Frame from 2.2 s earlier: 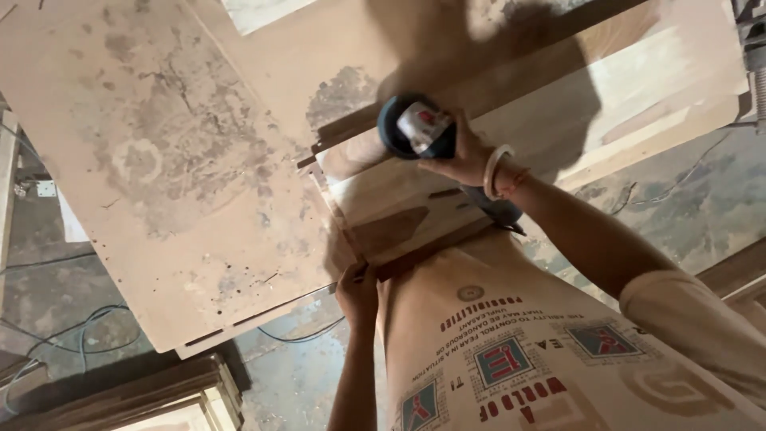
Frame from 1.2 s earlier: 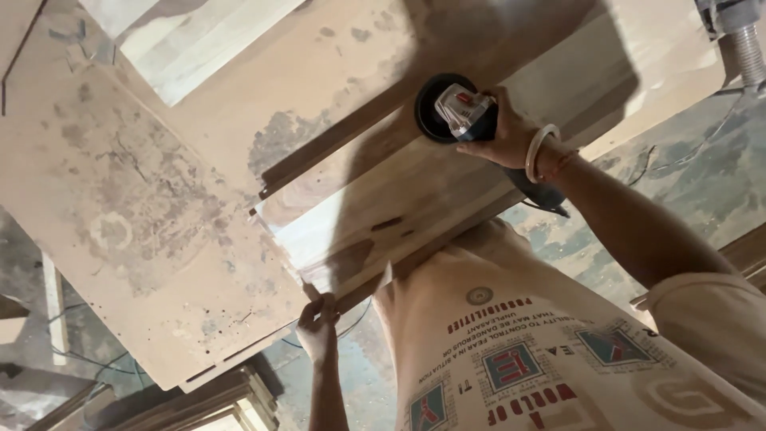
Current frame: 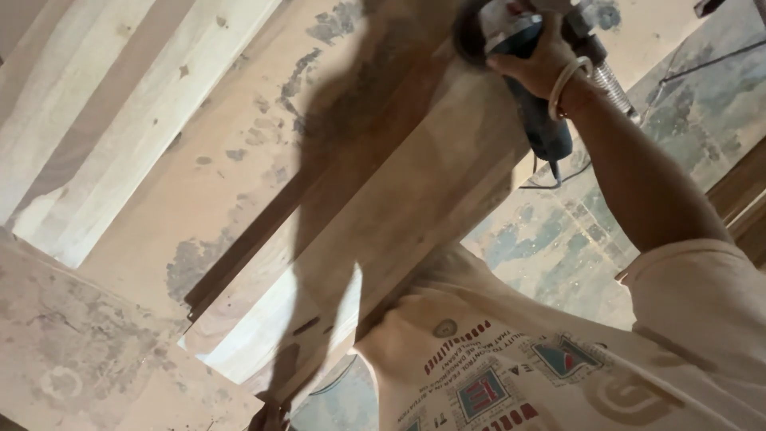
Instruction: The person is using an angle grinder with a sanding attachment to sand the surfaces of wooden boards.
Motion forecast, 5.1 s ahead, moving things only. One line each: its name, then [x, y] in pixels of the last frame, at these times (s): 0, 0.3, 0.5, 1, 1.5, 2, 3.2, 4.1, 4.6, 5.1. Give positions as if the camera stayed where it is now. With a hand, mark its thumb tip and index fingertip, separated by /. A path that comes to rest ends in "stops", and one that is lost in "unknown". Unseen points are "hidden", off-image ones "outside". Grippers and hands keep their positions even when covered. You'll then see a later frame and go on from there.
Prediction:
blue and silver angle grinder: [519, 48] [516, 49] [461, 83] [292, 218] [246, 271] [315, 221] [428, 144] [384, 164] [443, 108] [519, 46]
left hand: [274, 395]/[276, 389] [276, 371]/[278, 372] [289, 352]/[287, 352] [305, 336]/[302, 335] [313, 327]/[310, 325] [310, 334]/[305, 333] [307, 335]/[304, 336] [300, 342]/[301, 345] [291, 366]/[290, 365] [273, 378]/[272, 379]
right hand: [500, 66]/[546, 9] [498, 62]/[540, 14] [443, 96]/[473, 48] [298, 245]/[296, 183] [265, 300]/[249, 242] [323, 253]/[318, 189] [413, 166]/[434, 113] [380, 195]/[388, 133] [432, 139]/[450, 80] [493, 65]/[523, 16]

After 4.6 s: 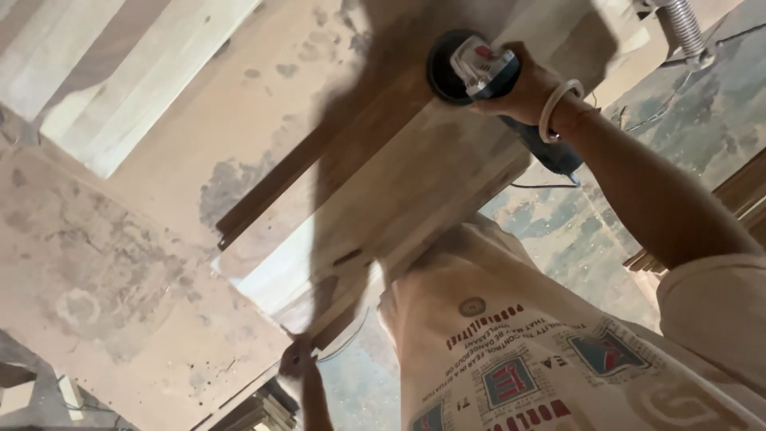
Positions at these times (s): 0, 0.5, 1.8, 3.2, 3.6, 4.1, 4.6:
blue and silver angle grinder: [493, 78] [581, 16] [284, 203] [499, 66] [385, 162] [444, 137] [407, 156]
left hand: [303, 337]/[301, 336] [283, 348]/[280, 349] [312, 306]/[311, 304] [297, 311]/[297, 310] stops
right hand: [478, 110]/[503, 47] [551, 35]/outside [305, 234]/[294, 175] [487, 73]/[484, 54] [393, 187]/[379, 131] [432, 166]/[433, 115] [404, 189]/[399, 127]

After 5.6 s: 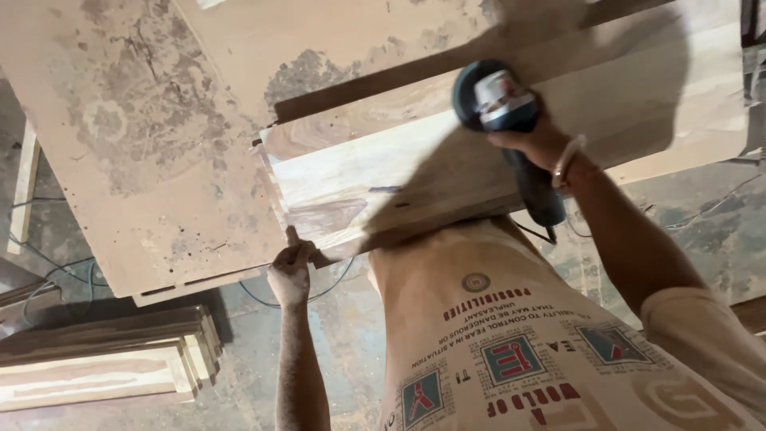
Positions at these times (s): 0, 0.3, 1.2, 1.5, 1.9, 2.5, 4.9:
blue and silver angle grinder: [510, 117] [548, 116] [571, 107] [466, 140] [538, 123] [536, 130] [707, 50]
left hand: [307, 245]/[306, 246] [309, 246]/[309, 247] [311, 247]/[309, 247] [313, 248]/[311, 248] [310, 247]/[309, 247] [321, 242]/[321, 244] [318, 261]/[312, 261]
right hand: [494, 140]/[515, 91] [525, 124]/[529, 113] [544, 112]/[551, 107] [458, 167]/[477, 114] [522, 140]/[550, 92] [513, 137]/[529, 97] [676, 57]/[712, 27]

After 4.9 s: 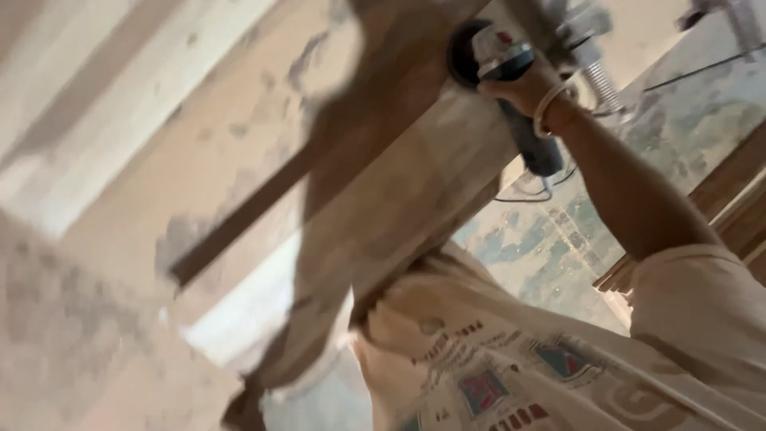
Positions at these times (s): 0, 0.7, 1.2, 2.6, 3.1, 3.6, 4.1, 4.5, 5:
blue and silver angle grinder: [507, 72] [283, 220] [295, 283] [266, 300] [254, 324] [328, 258] [482, 219] [475, 203] [367, 274]
long striped wooden board with dark knots: [383, 198] [383, 198] [383, 198] [383, 198] [383, 198] [368, 180] [451, 125] [414, 116] [358, 164]
left hand: [250, 395]/[250, 391] [294, 340]/[288, 331] [296, 368]/[285, 355] [260, 314]/[230, 300] [239, 329]/[204, 319] [255, 309]/[224, 294] [250, 120]/[211, 88] [223, 206]/[196, 196] [163, 269]/[156, 260]
right hand: [484, 89]/[504, 49] [292, 252]/[300, 192] [317, 311]/[301, 246] [316, 290]/[277, 260] [283, 329]/[269, 302] [351, 289]/[338, 264] [489, 265]/[472, 244] [481, 242]/[465, 218] [377, 304]/[374, 275]

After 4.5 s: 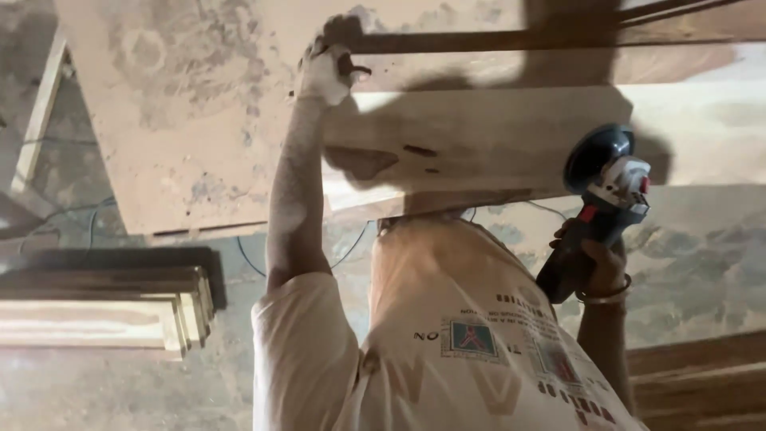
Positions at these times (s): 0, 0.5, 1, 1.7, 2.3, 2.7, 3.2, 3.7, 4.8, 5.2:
blue and silver angle grinder: [603, 210] [462, 213] [366, 217] [398, 204] [413, 196] [354, 205] [410, 200] [406, 225] [392, 233] [416, 220]
long striped wooden board with dark knots: [551, 126] [484, 131] [495, 132] [509, 129] [510, 128] [514, 131] [508, 138] [515, 156] [513, 156] [509, 147]
left hand: [366, 81]/[349, 58] [287, 95]/[286, 84] [310, 89]/[304, 80] [324, 82]/[319, 75] [323, 77]/[317, 73] [327, 80]/[323, 75] [319, 77]/[310, 69] [330, 72]/[324, 76] stops
right hand: [587, 245]/[577, 220] [454, 242]/[462, 219] [360, 252]/[372, 221] [381, 228]/[392, 215] [397, 219]/[409, 206] [345, 234]/[359, 211] [393, 224]/[402, 206] [391, 252]/[401, 238] [375, 263]/[394, 237] [398, 247]/[407, 233]

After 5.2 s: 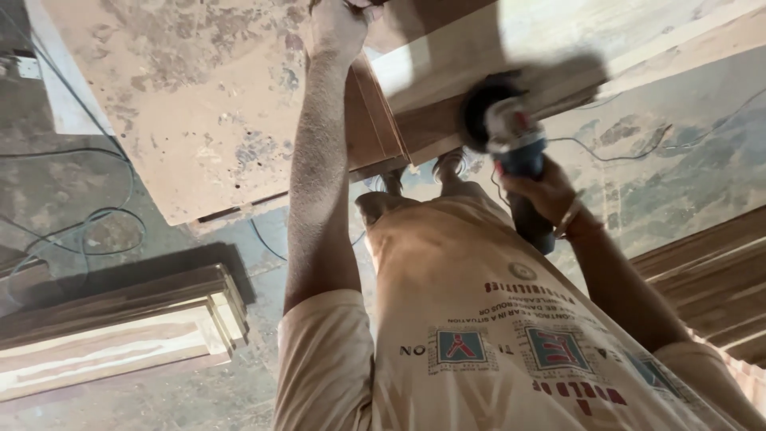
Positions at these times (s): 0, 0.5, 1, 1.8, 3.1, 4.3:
blue and silver angle grinder: [517, 148] [509, 161] [549, 164] [604, 129] [499, 100] [476, 118]
long striped wooden board with dark knots: [569, 50] [573, 54] [568, 54] [553, 59] [540, 40] [520, 52]
left hand: [374, 10]/[365, 13] [376, 24]/[366, 19] [370, 26]/[364, 24] [372, 26]/[365, 23] [347, 33]/[344, 31] [345, 33]/[340, 23]
right hand: [506, 182]/[505, 165] [500, 194]/[512, 163] [540, 192]/[544, 158] [583, 149]/[587, 133] [495, 134]/[517, 88] [475, 151]/[495, 91]

